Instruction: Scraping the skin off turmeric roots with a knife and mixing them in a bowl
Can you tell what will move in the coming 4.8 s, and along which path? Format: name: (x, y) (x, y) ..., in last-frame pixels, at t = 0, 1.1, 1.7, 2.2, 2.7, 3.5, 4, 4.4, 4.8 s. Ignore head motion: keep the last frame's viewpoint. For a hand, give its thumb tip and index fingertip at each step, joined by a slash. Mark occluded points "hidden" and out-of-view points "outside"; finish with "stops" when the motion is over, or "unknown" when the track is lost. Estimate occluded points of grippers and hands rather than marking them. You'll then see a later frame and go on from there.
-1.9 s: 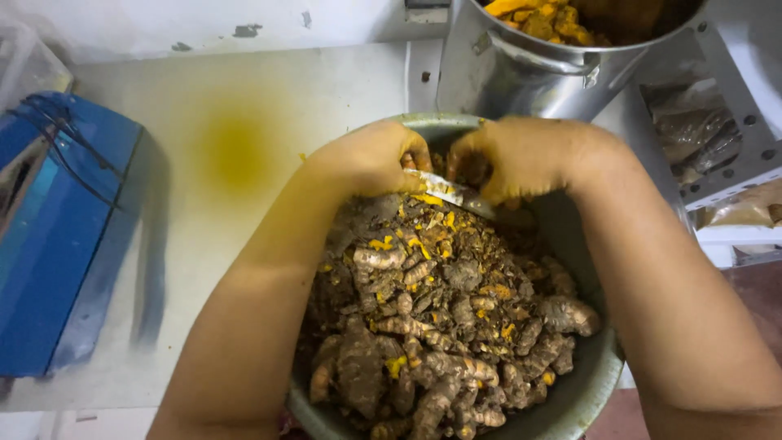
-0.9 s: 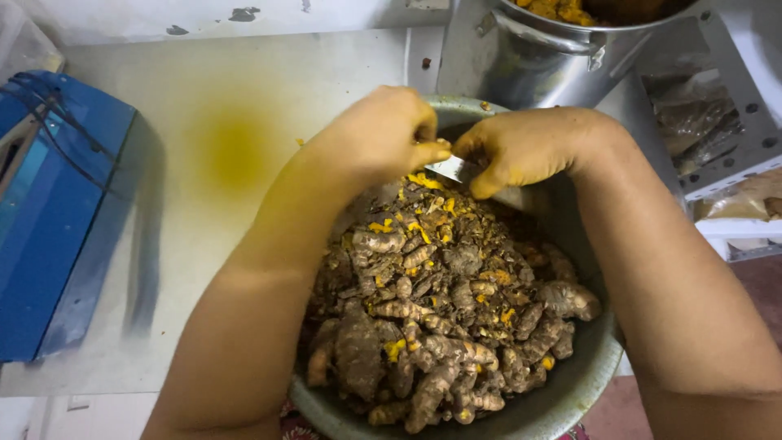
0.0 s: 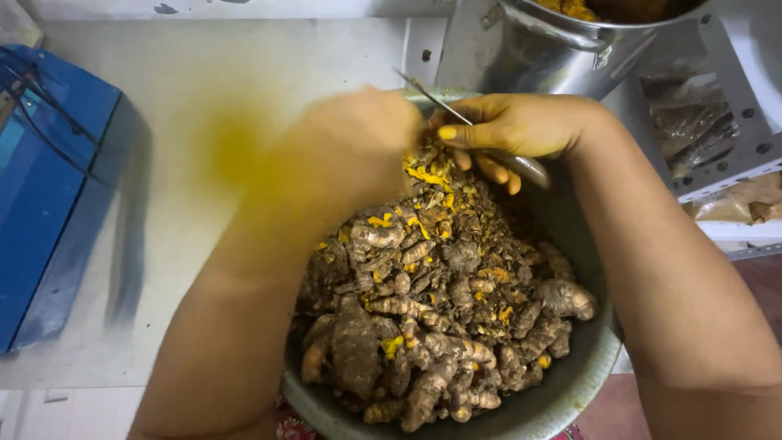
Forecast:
small kitchen knife: (474, 130) (464, 73) (443, 53) (428, 93) (425, 96) (436, 45) (427, 69) (430, 69) (412, 105)
small turmeric root: hidden (416, 104) (414, 75) (410, 73) (408, 71) (404, 71) (409, 81) (411, 85) (409, 79)
left hand: (383, 160)/(389, 140) (417, 86)/(430, 80) (401, 65)/(408, 39) (404, 66)/(417, 34) (396, 62)/(412, 34) (399, 57)/(414, 35) (402, 69)/(421, 41) (405, 67)/(420, 50) (406, 56)/(420, 47)
right hand: (441, 137)/(432, 142) (454, 89)/(463, 106) (399, 116)/(450, 64) (395, 115)/(443, 104) (393, 121)/(443, 102) (437, 65)/(448, 69) (395, 115)/(447, 82) (390, 126)/(442, 79) (387, 125)/(434, 108)

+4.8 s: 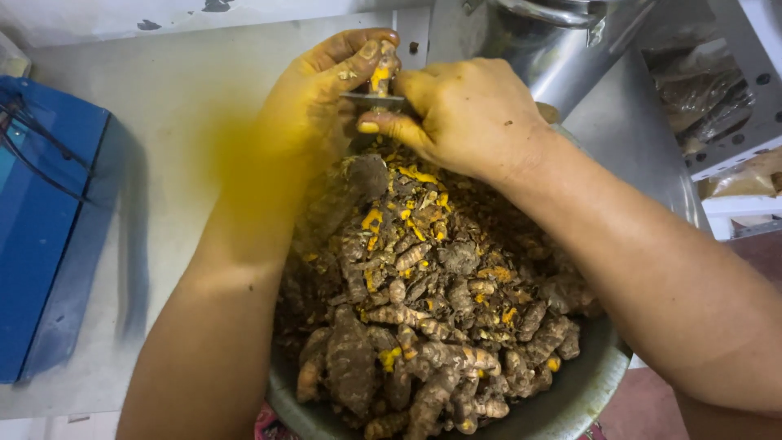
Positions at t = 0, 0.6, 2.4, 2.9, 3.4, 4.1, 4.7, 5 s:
small kitchen knife: (391, 103) (395, 108) (475, 183) (475, 183) (475, 183) (451, 165) (431, 59) (402, 55)
small turmeric root: (382, 76) (382, 82) hidden (373, 96) (371, 102) (374, 97) (314, 62) (361, 72)
left hand: (375, 53)/(391, 41) (380, 61)/(387, 51) (376, 61)/(378, 61) (380, 63)/(381, 62) (383, 64)/(384, 64) (377, 65)/(387, 56) (319, 23)/(327, 17) (359, 37)/(371, 24)
right hand: (364, 127)/(414, 104) (368, 132)/(425, 118) unknown

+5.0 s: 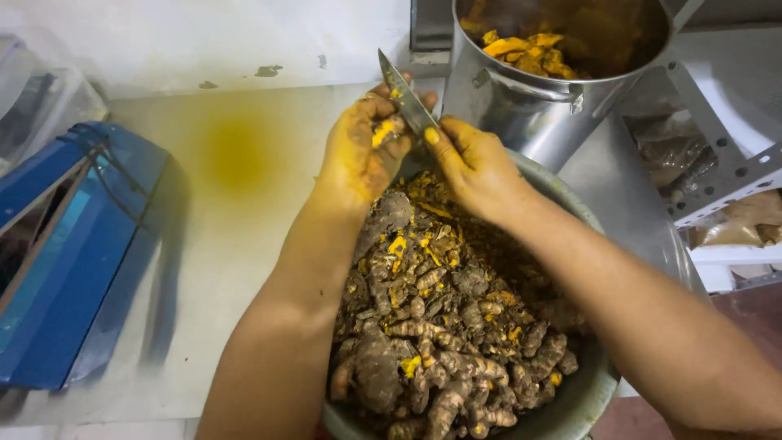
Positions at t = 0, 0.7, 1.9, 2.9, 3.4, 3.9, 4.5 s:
small kitchen knife: (422, 120) (426, 117) (424, 125) (408, 150) (397, 149) (402, 144) (419, 175)
small turmeric root: (387, 131) (399, 139) (398, 142) (400, 148) (400, 133) (402, 137) (380, 126)
left hand: (387, 104)/(397, 96) (335, 82)/(410, 99) (334, 87)/(404, 105) (332, 92)/(411, 116) (315, 89)/(413, 101) (317, 86)/(410, 109) (370, 95)/(393, 87)
right hand: (429, 136)/(432, 151) (427, 136)/(435, 152) (422, 148)/(434, 165) (409, 168)/(424, 182) (406, 168)/(417, 184) (405, 163)/(418, 169) (424, 197)/(419, 192)

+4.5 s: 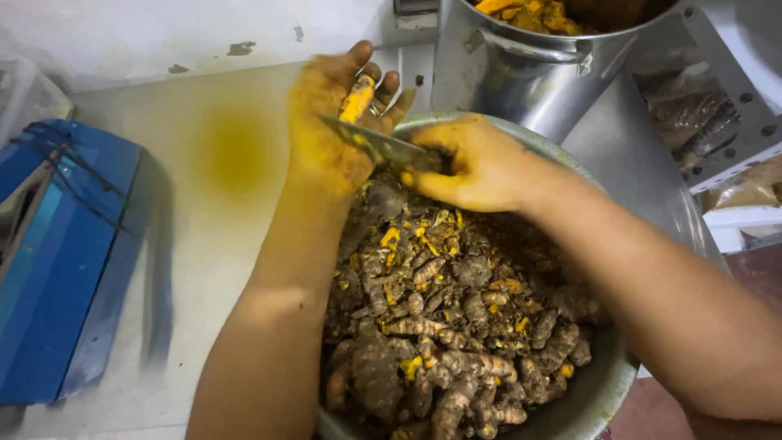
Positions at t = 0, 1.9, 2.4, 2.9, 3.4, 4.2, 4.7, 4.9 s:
small kitchen knife: (406, 154) (454, 235) (430, 237) (466, 72) (387, 99) (402, 69) (407, 85) (407, 61)
small turmeric root: (357, 101) (404, 123) (417, 128) (363, 84) (384, 78) (398, 72) (406, 68) (407, 67)
left hand: (341, 65)/(368, 55) (406, 135)/(423, 109) (422, 122)/(423, 100) (350, 66)/(355, 56) (367, 56)/(374, 53) (387, 84)/(393, 67) (386, 79)/(388, 63) (395, 85)/(406, 69)

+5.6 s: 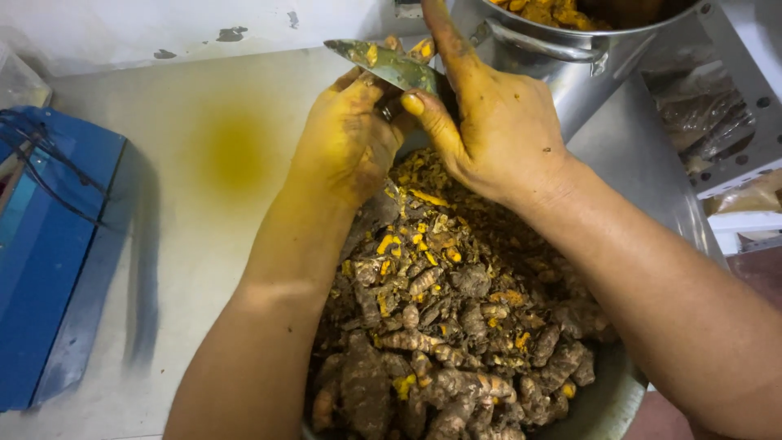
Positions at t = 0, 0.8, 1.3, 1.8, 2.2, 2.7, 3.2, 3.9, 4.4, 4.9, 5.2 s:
small kitchen knife: (413, 76) (419, 65) (427, 49) (407, 88) (404, 84) (406, 68) (408, 62) (417, 69) (406, 102) stops
small turmeric root: (419, 55) (425, 52) (412, 55) (399, 58) (401, 56) (408, 47) (392, 50) (388, 52) (394, 57) stops
left hand: (393, 75)/(398, 49) (394, 79)/(402, 61) (398, 63)/(408, 57) (385, 65)/(389, 39) (396, 62)/(390, 36) (395, 62)/(379, 32) (391, 67)/(382, 39) (378, 52)/(379, 17) (388, 47)/(391, 16) (385, 48)/(384, 21) (381, 49)/(380, 25)
right hand: (414, 95)/outside (422, 89)/(429, 7) (426, 77)/(416, 21) (406, 108)/(411, 22) (407, 104)/(416, 15) (409, 95)/(418, 14) (412, 91)/(401, 38) (426, 95)/(421, 30) (405, 117)/(412, 19) (406, 117)/(408, 26) (406, 114)/(403, 37)

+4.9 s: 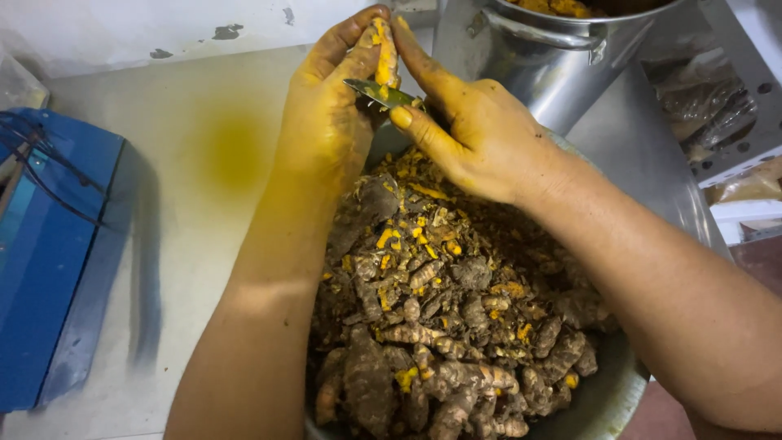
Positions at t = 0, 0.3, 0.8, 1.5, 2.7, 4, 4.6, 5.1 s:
small kitchen knife: (400, 99) (397, 95) (399, 95) (414, 61) (410, 70) (406, 81) (399, 99) (398, 99)
small turmeric root: (385, 56) (383, 58) (384, 55) (395, 71) (398, 76) (381, 59) stops
left hand: (376, 44)/(374, 16) (371, 45)/(370, 20) (375, 39)/(378, 14) (384, 51)/(390, 28) (391, 64)/(389, 52) (365, 48)/(373, 25) (367, 43)/(381, 21) (366, 43)/(379, 24)
right hand: (398, 113)/(397, 20) (398, 111)/(393, 31) (395, 106)/(396, 14) (418, 81)/(411, 7) (412, 89)/(406, 12) (408, 98)/(403, 23) (398, 113)/(396, 22) (397, 116)/(394, 24)

